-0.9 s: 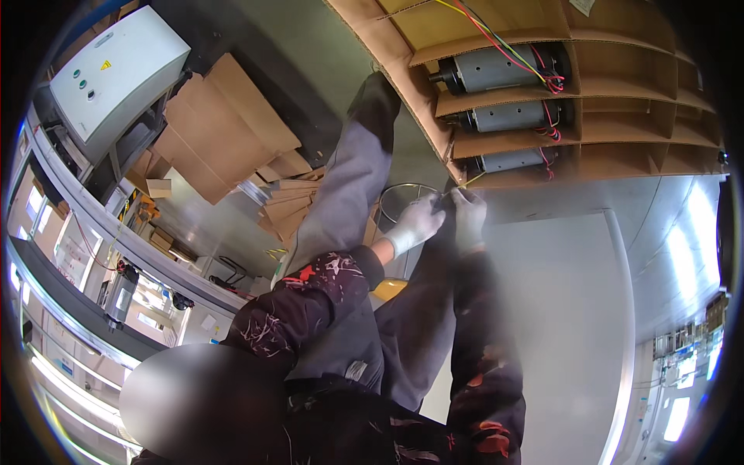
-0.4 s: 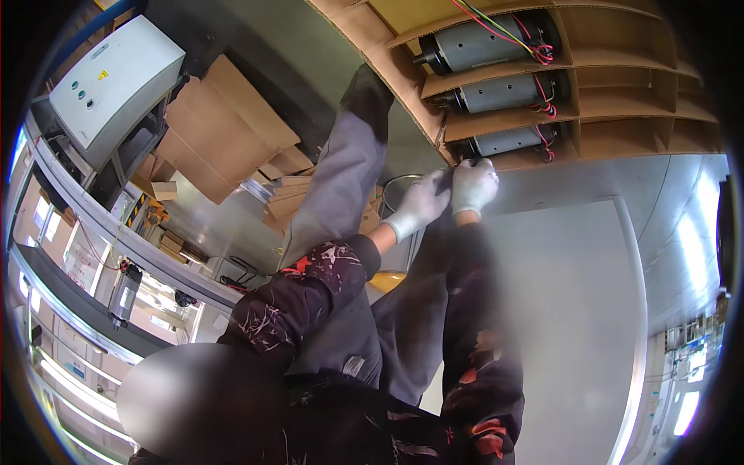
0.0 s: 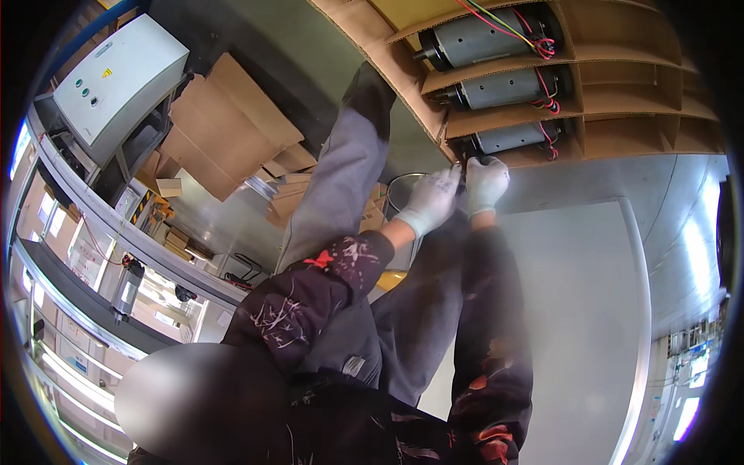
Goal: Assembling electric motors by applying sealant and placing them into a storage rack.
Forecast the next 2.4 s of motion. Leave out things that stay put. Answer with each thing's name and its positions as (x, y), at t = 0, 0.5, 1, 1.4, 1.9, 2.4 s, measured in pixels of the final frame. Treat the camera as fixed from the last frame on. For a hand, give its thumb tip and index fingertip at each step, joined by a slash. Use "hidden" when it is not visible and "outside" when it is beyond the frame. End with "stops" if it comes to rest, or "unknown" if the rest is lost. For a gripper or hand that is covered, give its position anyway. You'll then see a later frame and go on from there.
long red, yellow and green motor wires: (502, 26) (502, 26) (502, 26) (502, 26) (443, 42) (422, 77)
left hand: (457, 192)/(458, 165) (456, 173)/(456, 167) (458, 156)/(449, 156) (456, 155)/(447, 151) (457, 146)/(456, 115) (466, 112)/(463, 78)
right hand: (473, 157)/(476, 166) (473, 168)/(476, 161) (454, 174)/(462, 156) (470, 165)/(480, 152) (495, 89)/(496, 48) (485, 108)/(473, 67)

